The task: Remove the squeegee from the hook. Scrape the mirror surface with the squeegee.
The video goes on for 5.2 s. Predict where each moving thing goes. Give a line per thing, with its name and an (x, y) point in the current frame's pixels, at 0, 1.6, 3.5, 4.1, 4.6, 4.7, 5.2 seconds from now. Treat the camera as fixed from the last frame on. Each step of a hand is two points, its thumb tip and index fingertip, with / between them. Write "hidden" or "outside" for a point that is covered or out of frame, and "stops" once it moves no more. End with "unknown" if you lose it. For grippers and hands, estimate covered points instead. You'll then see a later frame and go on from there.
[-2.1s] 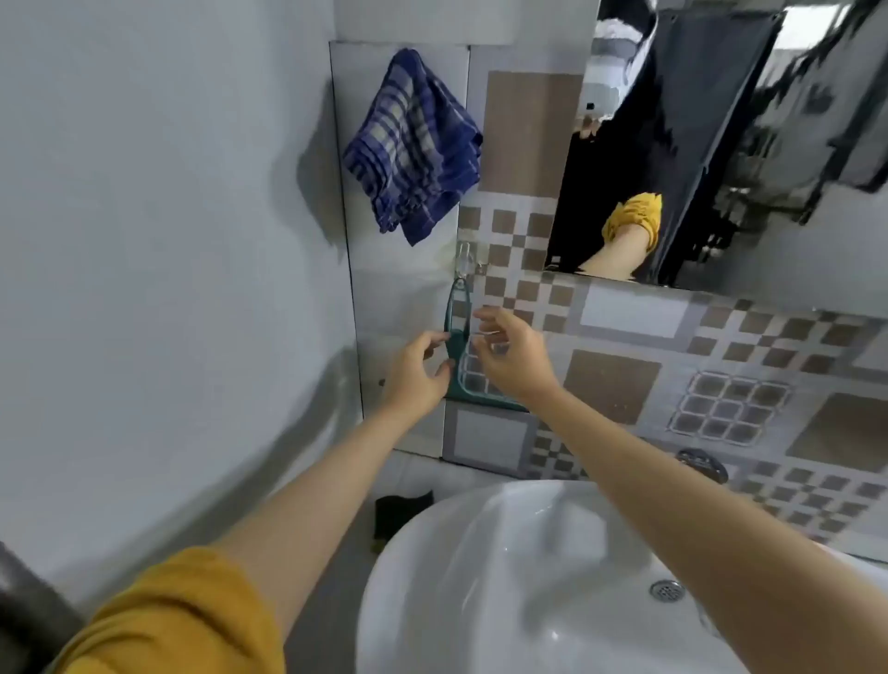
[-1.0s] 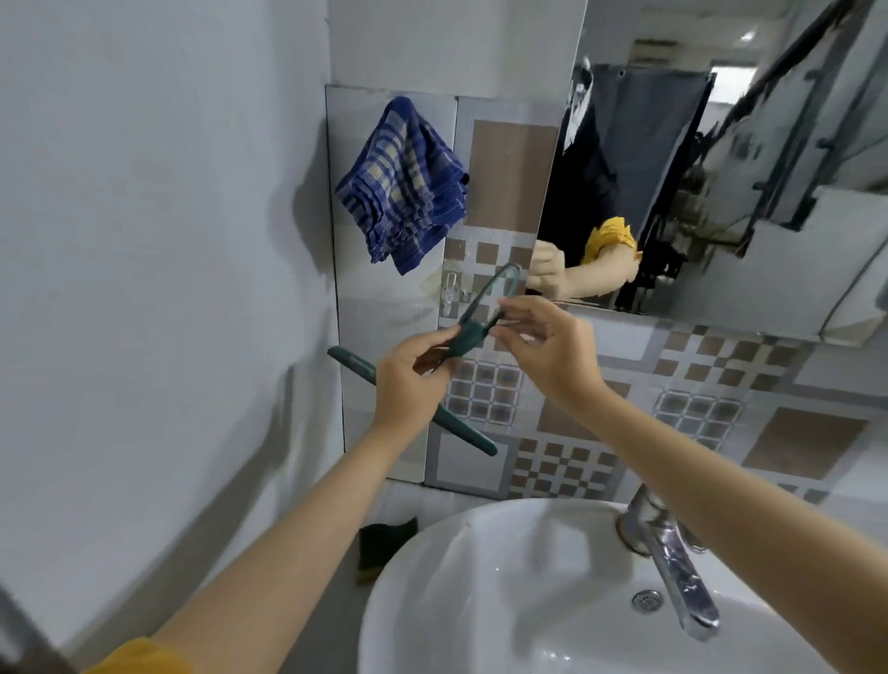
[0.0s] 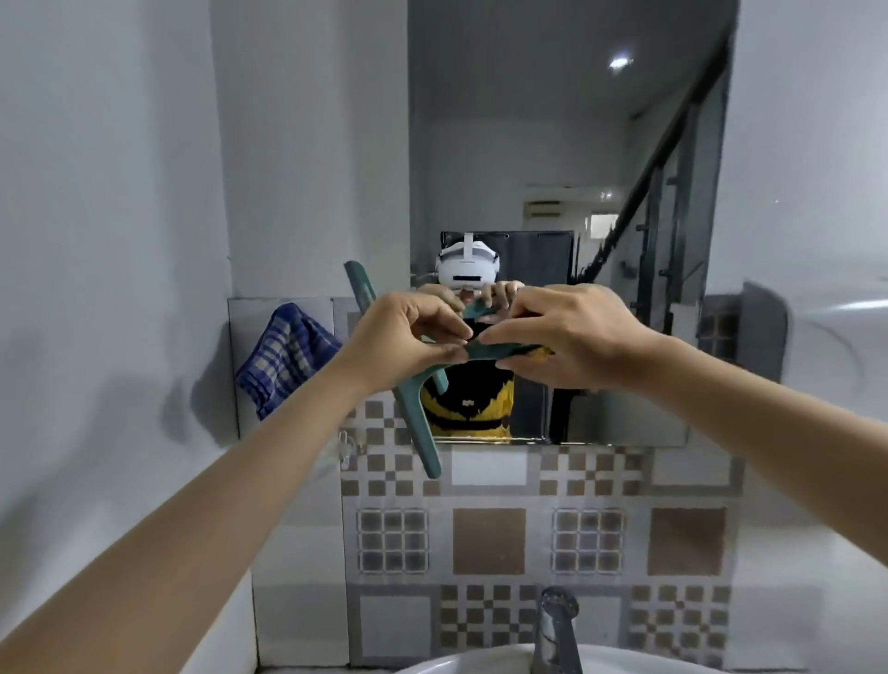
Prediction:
teal squeegee: (441, 357) (521, 34) (680, 83) (566, 129) (478, 150) (459, 158) (479, 170)
right hand: (503, 363)/(481, 335) (562, 41)/(558, 21) (678, 106)/(681, 113) (559, 153)/(563, 163) (470, 178)/(478, 185) (449, 193)/(459, 196) (493, 217)/(505, 200)

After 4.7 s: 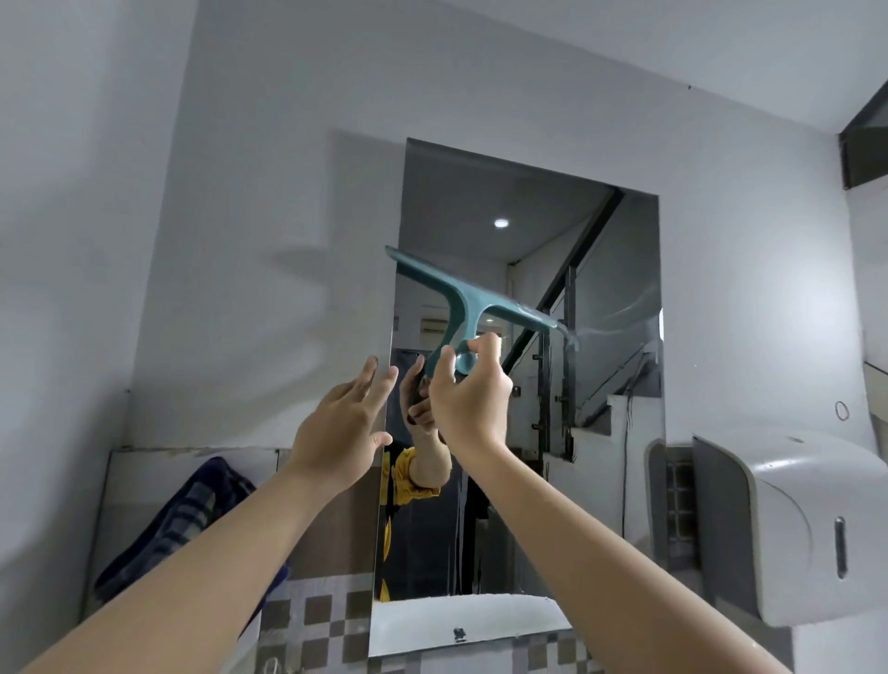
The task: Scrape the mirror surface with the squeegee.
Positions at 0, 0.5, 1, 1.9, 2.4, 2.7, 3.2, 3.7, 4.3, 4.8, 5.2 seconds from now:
teal squeegee: (472, 313) (484, 325) (541, 327) (628, 346) (629, 362) (621, 374) (564, 394) (475, 408) (478, 423) (520, 422) (586, 432)
left hand: (391, 433)/(392, 360) (385, 481)/(388, 403) (391, 470)/(393, 397) (386, 479)/(390, 402) (382, 476)/(387, 402) (380, 480)/(386, 403) (382, 508)/(384, 427) (385, 533)/(384, 434) (380, 544)/(380, 458) (380, 552)/(380, 461) (378, 553)/(379, 463)
right hand: (453, 344)/(462, 348) (495, 373)/(504, 355) (579, 372)/(576, 346) (667, 391)/(667, 375) (644, 406)/(648, 396) (619, 401)/(624, 402) (552, 409)/(556, 423) (443, 432)/(455, 437) (476, 488)/(488, 469) (555, 483)/(554, 452) (633, 485)/(628, 457)

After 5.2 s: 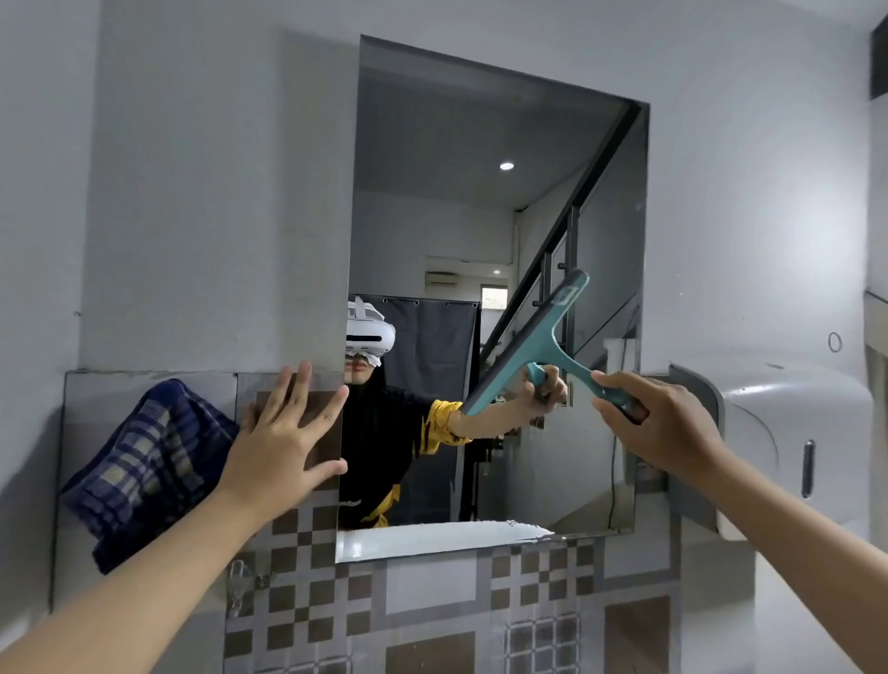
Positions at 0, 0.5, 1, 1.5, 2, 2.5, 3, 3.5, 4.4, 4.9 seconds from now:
teal squeegee: (552, 356) (603, 377) (613, 426) (574, 429) (471, 424) (424, 428) (419, 440) (446, 435) (525, 449) (599, 487)
left hand: (343, 471)/(342, 387) (333, 475)/(334, 390) (338, 487)/(342, 402) (349, 479)/(341, 394) (339, 528)/(344, 421) (338, 533)/(338, 428) (344, 518)/(338, 432) (341, 547)/(336, 460) stops
right hand: (595, 406)/(594, 379) (632, 424)/(636, 408) (616, 474)/(623, 472) (568, 456)/(573, 459) (446, 447)/(456, 452) (395, 460)/(411, 460) (409, 503)/(427, 483) (458, 497)/(471, 471) (557, 510)/(562, 479) (632, 550)/(636, 522)

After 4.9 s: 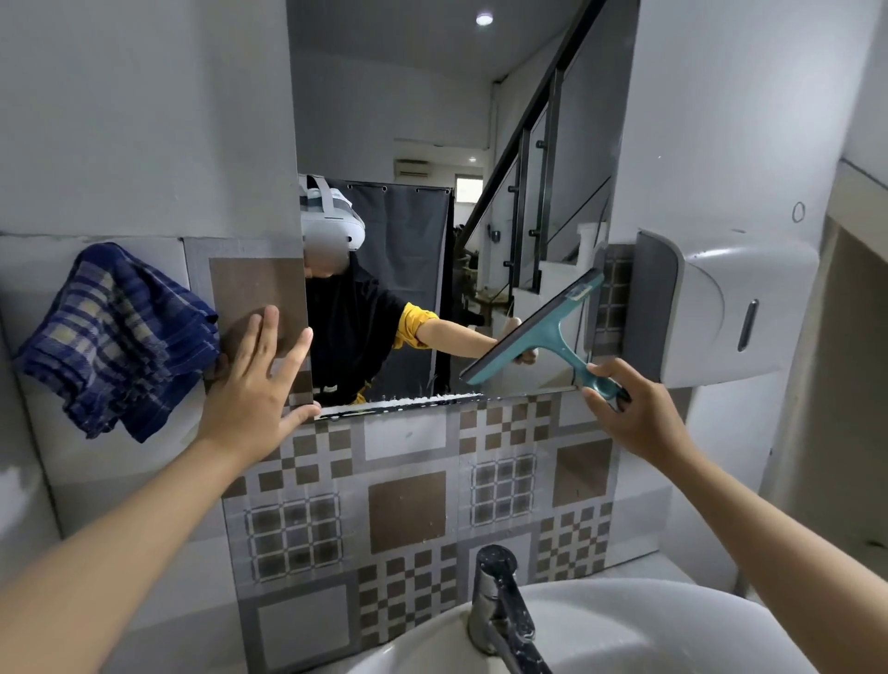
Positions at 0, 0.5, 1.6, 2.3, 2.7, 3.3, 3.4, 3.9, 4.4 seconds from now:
teal squeegee: (559, 347) (558, 366) (531, 395) (445, 416) (406, 426) (384, 434) (383, 439) (388, 445) (391, 462)
left hand: (316, 410)/(304, 329) (316, 411)/(304, 331) (317, 411)/(305, 331) (317, 408)/(304, 330) (308, 425)/(300, 346) (286, 442)/(285, 354) (284, 443)/(285, 355) (279, 443)/(282, 355) (284, 447)/(291, 351)
right hand: (584, 398)/(589, 375) (569, 412)/(579, 406) (527, 428)/(532, 432) (432, 445)/(439, 447) (384, 452)/(389, 460) (359, 485)/(367, 487) (359, 493)/(368, 491) (373, 501)/(383, 497) (384, 517)/(396, 507)

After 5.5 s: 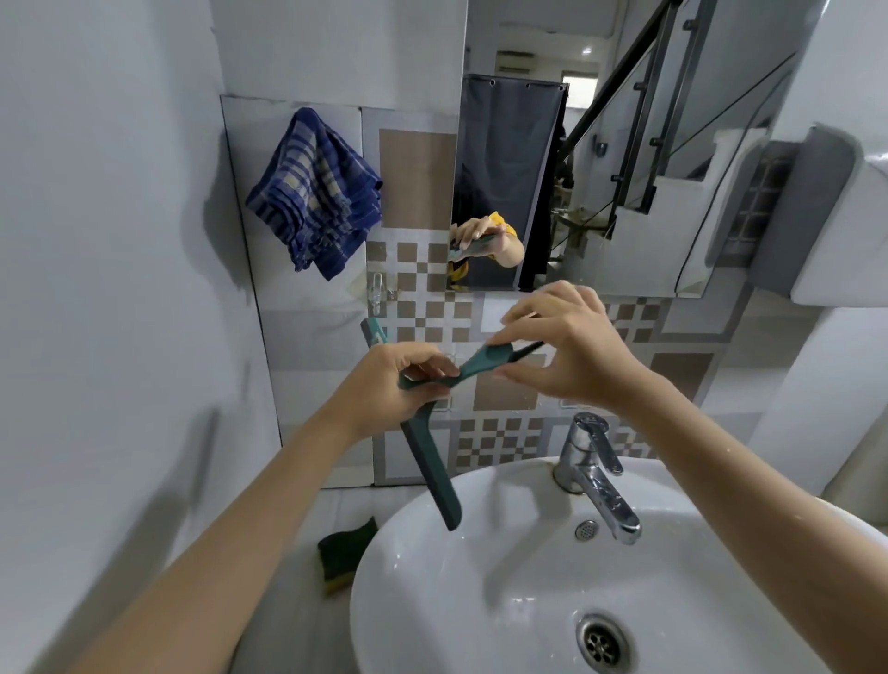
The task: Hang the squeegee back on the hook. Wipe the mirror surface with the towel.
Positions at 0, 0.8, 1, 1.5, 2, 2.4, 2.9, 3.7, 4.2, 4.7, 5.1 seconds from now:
teal squeegee: (437, 389) (371, 390) (372, 404) (377, 398) (377, 398) (377, 398) (377, 398) (377, 398) (377, 398) hidden hidden
blue plaid towel: (314, 192) (314, 192) (314, 192) (314, 192) (314, 192) (317, 201) (330, 201) (434, 266) (681, 218) outside outside
left hand: (446, 391)/(462, 371) (376, 394)/(367, 377) (376, 404)/(368, 388) (358, 398)/(357, 375) (267, 132)/(272, 133) (288, 146)/(297, 138) (298, 68)/(315, 91) (451, 110)/(475, 110) (669, 81)/(702, 64) (577, 31)/outside (517, 170)/outside
right hand: (495, 363)/(493, 342) (384, 353)/(387, 298) (385, 367)/(389, 315) (385, 360)/(391, 317) (351, 159)/(352, 134) (327, 132)/(329, 118) (334, 123)/(325, 98) (488, 183)/(504, 141) (715, 142)/(723, 98) outside outside

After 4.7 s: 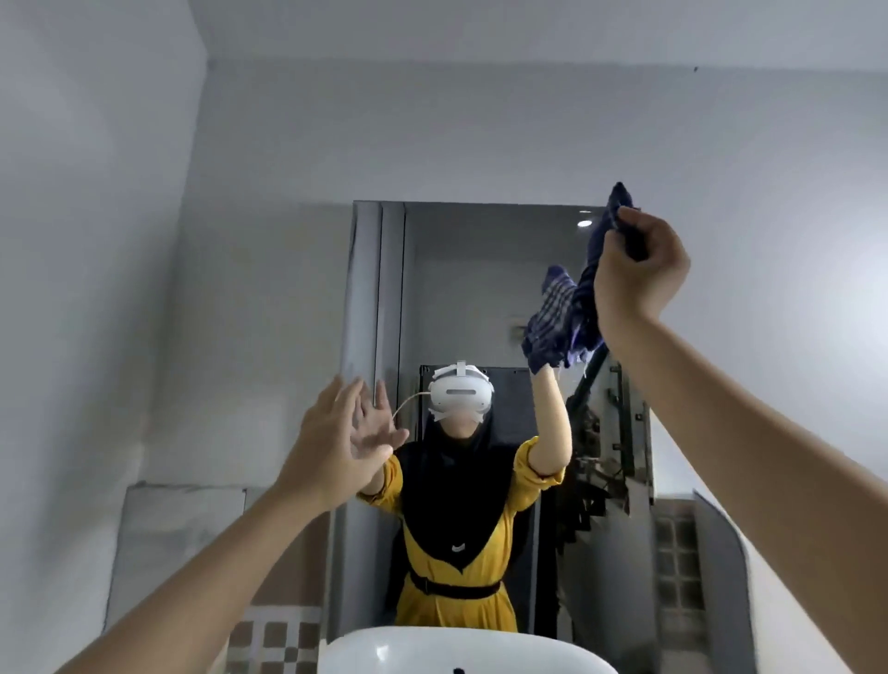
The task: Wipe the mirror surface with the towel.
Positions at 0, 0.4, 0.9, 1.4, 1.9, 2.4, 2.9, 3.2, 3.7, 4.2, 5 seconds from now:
blue plaid towel: (590, 289) (566, 277) (498, 269) (381, 265) (443, 256) (609, 264) (550, 302) (425, 305) (417, 342) (599, 351) (563, 380)
left hand: (397, 448)/(370, 377) (383, 544)/(360, 405) (368, 572)/(357, 424) (369, 572)/(349, 436) (369, 567)/(348, 429) (383, 524)/(353, 424) (361, 558)/(347, 448) (345, 569)/(339, 448) (369, 519)/(335, 466) (376, 531)/(342, 456) (365, 546)/(341, 445)
right hand: (616, 242)/(614, 217) (571, 233)/(572, 216) (472, 234)/(494, 202) (344, 237)/(357, 197) (405, 240)/(397, 200) (582, 233)/(598, 195) (536, 271)/(569, 244) (397, 278)/(416, 240) (382, 352)/(362, 318) (560, 336)/(563, 295) (538, 350)/(568, 318)

